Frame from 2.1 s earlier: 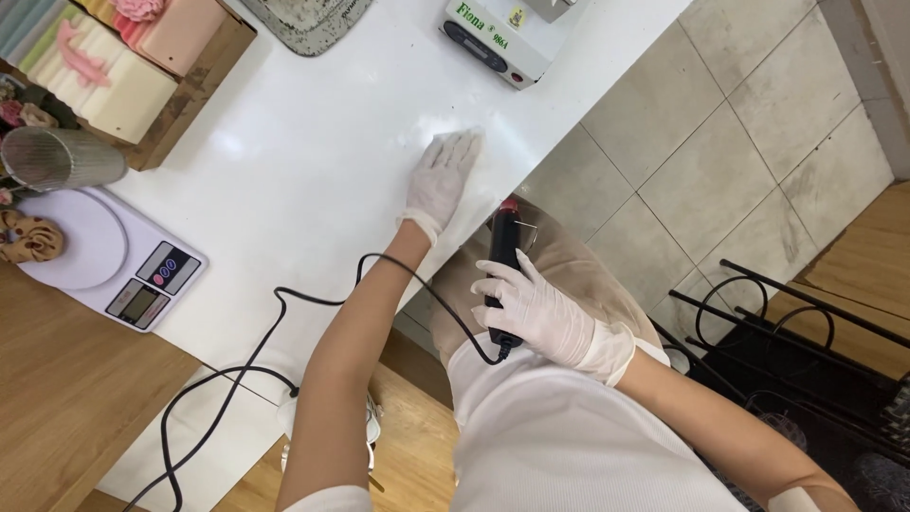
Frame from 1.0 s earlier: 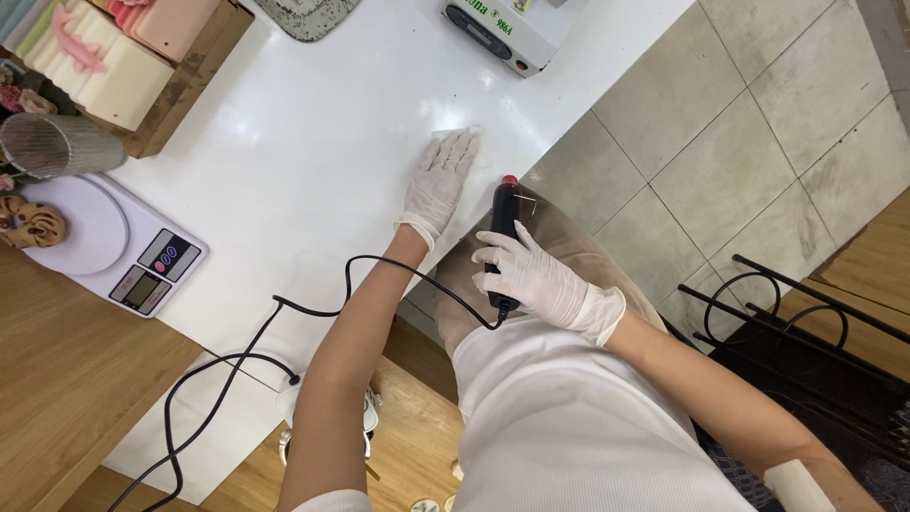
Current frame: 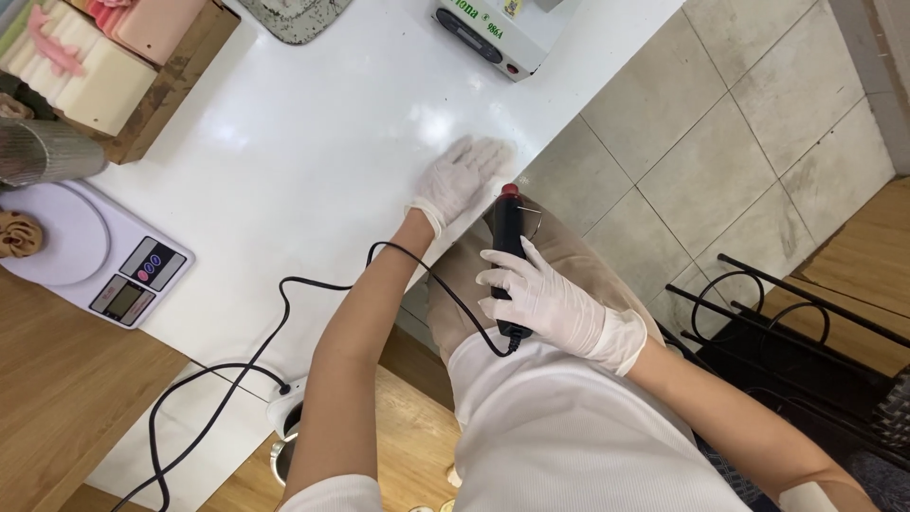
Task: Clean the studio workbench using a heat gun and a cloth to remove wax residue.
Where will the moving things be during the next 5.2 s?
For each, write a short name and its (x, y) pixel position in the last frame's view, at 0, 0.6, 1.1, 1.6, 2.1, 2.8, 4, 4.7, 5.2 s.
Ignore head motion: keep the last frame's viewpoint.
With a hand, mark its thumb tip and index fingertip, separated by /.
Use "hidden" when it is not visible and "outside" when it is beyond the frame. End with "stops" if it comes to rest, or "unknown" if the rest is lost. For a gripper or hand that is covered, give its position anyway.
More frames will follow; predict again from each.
black heat gun with red nozzle: (508, 262) (513, 266) (516, 262) (497, 249) (509, 272) (457, 238) (416, 218) (431, 219) (420, 227)
small white cloth: (493, 152) (508, 168) (502, 176) (443, 130) (497, 194) (355, 186) (349, 190) (386, 76) (306, 158)
left hand: (483, 178)/(507, 149) (499, 180)/(514, 150) (488, 181)/(502, 153) (441, 162)/(454, 128) (488, 208)/(499, 182) (367, 214)/(355, 183) (374, 197)/(342, 188) (404, 104)/(385, 71) (339, 171)/(300, 142)
right hand: (507, 316)/(487, 306) (509, 320)/(489, 308) (510, 315)/(492, 304) (494, 299)/(478, 289) (510, 325)/(490, 314) (468, 281)/(439, 277) (440, 259)/(404, 261) (448, 262)/(414, 252) (449, 269)/(409, 262)

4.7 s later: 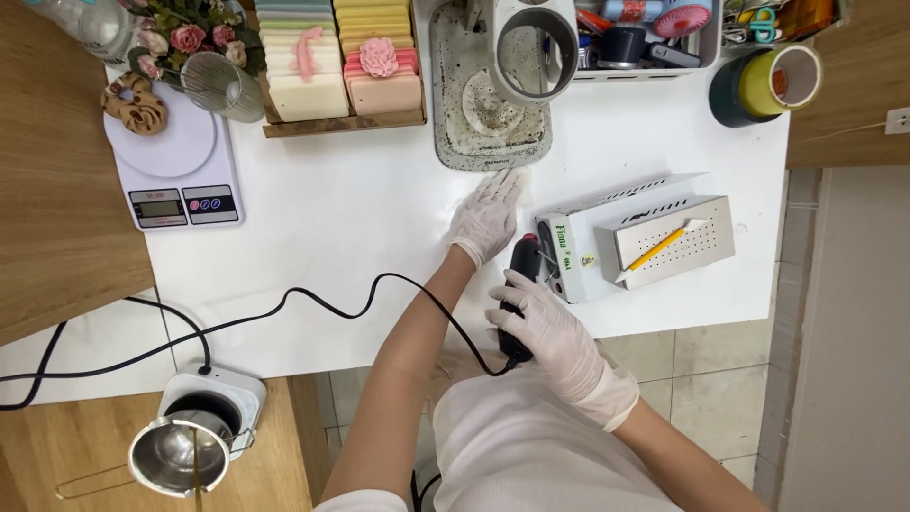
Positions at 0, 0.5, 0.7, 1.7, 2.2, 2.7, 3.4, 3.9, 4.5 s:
black heat gun with red nozzle: (520, 299) (499, 296) (501, 302) (512, 293) (489, 267) (490, 262) (488, 256) (503, 272) (506, 290)
small white cloth: (513, 181) (425, 181) (480, 234) (491, 204) (452, 229) (452, 230) (454, 229) (518, 179) (491, 235)
left hand: (510, 205)/(514, 177) (436, 207)/(430, 169) (477, 267)/(480, 230) (488, 235)/(493, 202) (454, 267)/(454, 229) (454, 270)/(455, 231) (457, 265)/(458, 229) (504, 211)/(520, 177) (489, 278)/(505, 247)
right hand: (504, 333)/(495, 310) (493, 337)/(476, 312) (493, 343)/(477, 320) (497, 336)/(486, 315) (490, 339)/(459, 291) (481, 316)/(459, 285) (481, 309)/(457, 279) (492, 326)/(475, 305) (494, 340)/(470, 315)

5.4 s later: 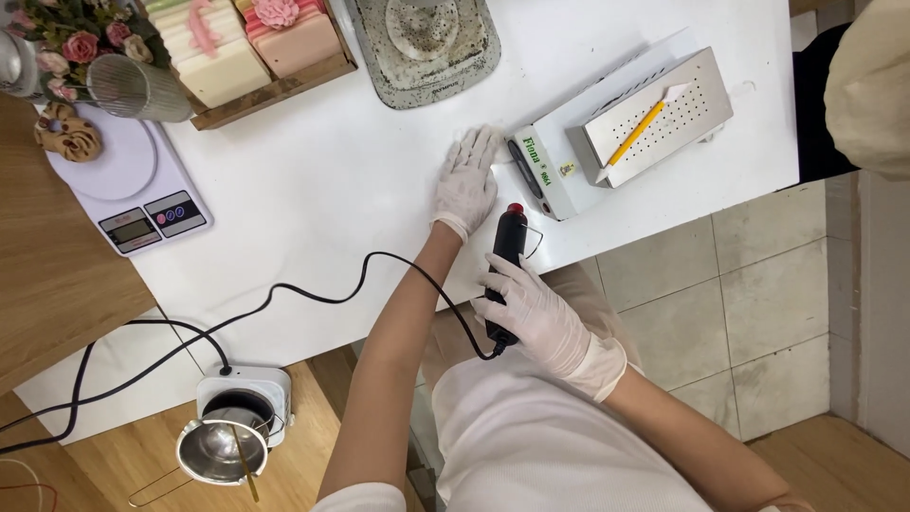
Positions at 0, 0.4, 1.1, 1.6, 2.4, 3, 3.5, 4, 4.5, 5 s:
black heat gun with red nozzle: (506, 274) (518, 281) (559, 307) (534, 331) (524, 467) outside (361, 471) (312, 455) (266, 446) (238, 410)
small white cloth: (491, 142) (510, 213) (532, 220) (484, 228) (452, 293) stops
left hand: (487, 178)/(493, 133) (510, 253)/(520, 213) (530, 246)/(541, 208) (496, 273)/(488, 233) (481, 341)/(520, 310) (435, 355)/(461, 347) (365, 370)/(375, 358) (338, 367)/(343, 347) (295, 358)/(309, 331) (306, 374)/(293, 358)
right hand: (495, 325)/(480, 304) (506, 330)/(493, 310) (532, 347)/(526, 327) (518, 343)/(507, 329) (520, 383)/(517, 386) (507, 398)/(458, 383) (519, 331)/(478, 297) (508, 310)/(476, 283) (490, 304)/(466, 274) (493, 288)/(472, 258)

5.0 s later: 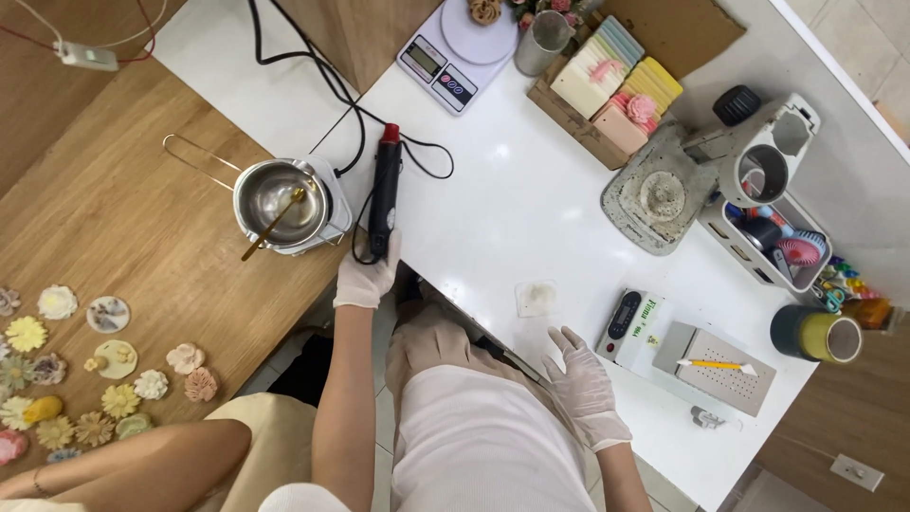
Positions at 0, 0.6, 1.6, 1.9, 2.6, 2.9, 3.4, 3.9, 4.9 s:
black heat gun with red nozzle: (384, 192) (367, 254) stops
white Fiona appliance with perforated metal top and yellow tool: (685, 357) (685, 357) (685, 357) (685, 357) (640, 380) (654, 385) (658, 387) (604, 336) (568, 194)
left hand: (362, 239)/(374, 222) (364, 307)/(389, 295) outside outside (572, 319)/(547, 332) (591, 325)/(555, 336) (607, 321)/(560, 329) (561, 254)/(521, 272) (510, 118)/(486, 150)
right hand: (546, 359)/(555, 330) (606, 411)/(612, 384) (770, 450)/(790, 441) (734, 421)/(717, 415) (735, 386)/(675, 380) (748, 388)/(686, 388) (747, 400)/(689, 382) (700, 364)/(638, 344) (659, 215)/(608, 231)

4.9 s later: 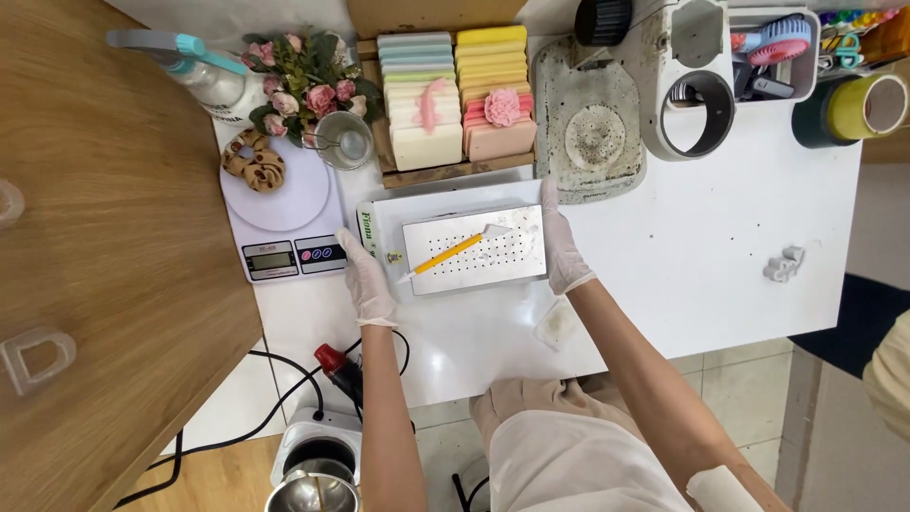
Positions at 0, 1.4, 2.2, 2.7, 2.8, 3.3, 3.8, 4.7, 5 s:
black heat gun with red nozzle: (348, 378) (323, 394) (450, 453) (582, 476) (582, 487) (553, 502) outside (485, 482) (460, 449)
small white cloth: (557, 326) (542, 368) (563, 411) stops
white Fiona appliance with perforated metal top and yellow tool: (455, 243) (467, 326) stops
small gray shaped cutter mold: (783, 263) (783, 263) (783, 263) (783, 263) (783, 263) (783, 263) (758, 299) (609, 261) (611, 262)
left hand: (342, 229)/(355, 242) (372, 383)/(320, 408) (464, 454)/(453, 446) outside outside (568, 500)/(546, 456) outside/(503, 501) (510, 481)/(486, 467) (482, 451)/(462, 432)
right hand: (552, 179)/(521, 209) (551, 379)/(544, 368) (573, 437)/(557, 422) (586, 481)/(562, 477) (592, 484)/(583, 475) outside/(583, 494) (770, 340)/(788, 317) (596, 252)/(588, 242) (585, 272)/(587, 233)

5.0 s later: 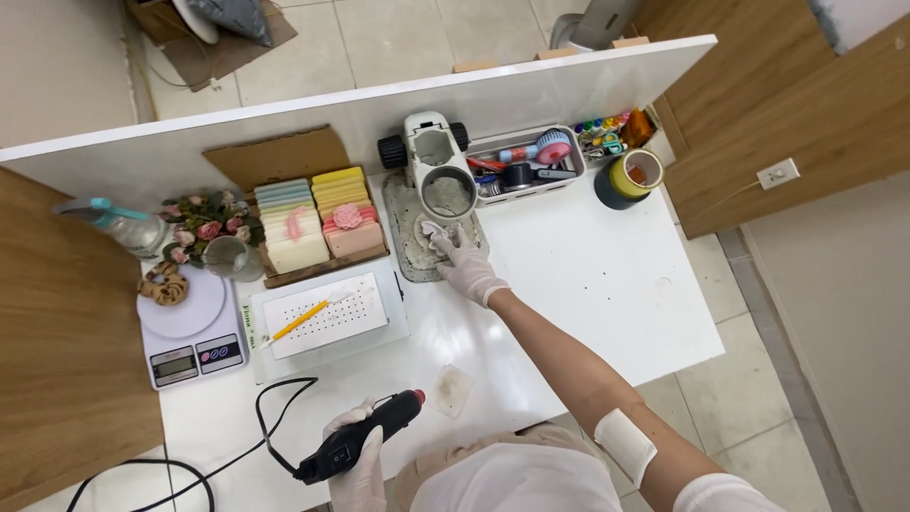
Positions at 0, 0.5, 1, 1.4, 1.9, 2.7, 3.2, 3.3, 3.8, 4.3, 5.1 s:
black heat gun with red nozzle: (363, 435) (363, 403) (352, 395) (357, 403) (364, 403) (359, 364) (356, 363) (354, 359) (361, 342) (364, 337) (366, 349)
small white cloth: (451, 391) (451, 391) (448, 368) (443, 357) (470, 363) (546, 325) (477, 331) (475, 328) (470, 327) (472, 314) (488, 330)
left hand: (382, 430)/(359, 415) (323, 409)/(343, 388) (303, 404)/(322, 382) (310, 411)/(323, 393) (319, 402)/(327, 395) (328, 355)/(332, 355) (328, 358)/(334, 356) (326, 355)/(332, 353) (336, 337)/(336, 334) (335, 335)/(335, 331) (328, 342)/(328, 344)
right hand: (442, 265)/(435, 236) (544, 366)/(544, 350) (462, 365)/(453, 342) (453, 378)/(429, 363) (484, 366)/(477, 359) (547, 328)/(547, 321) (482, 342)/(471, 326) (481, 340)/(471, 324) (474, 343)/(464, 326) (475, 334)/(466, 313) (492, 345)/(478, 328)

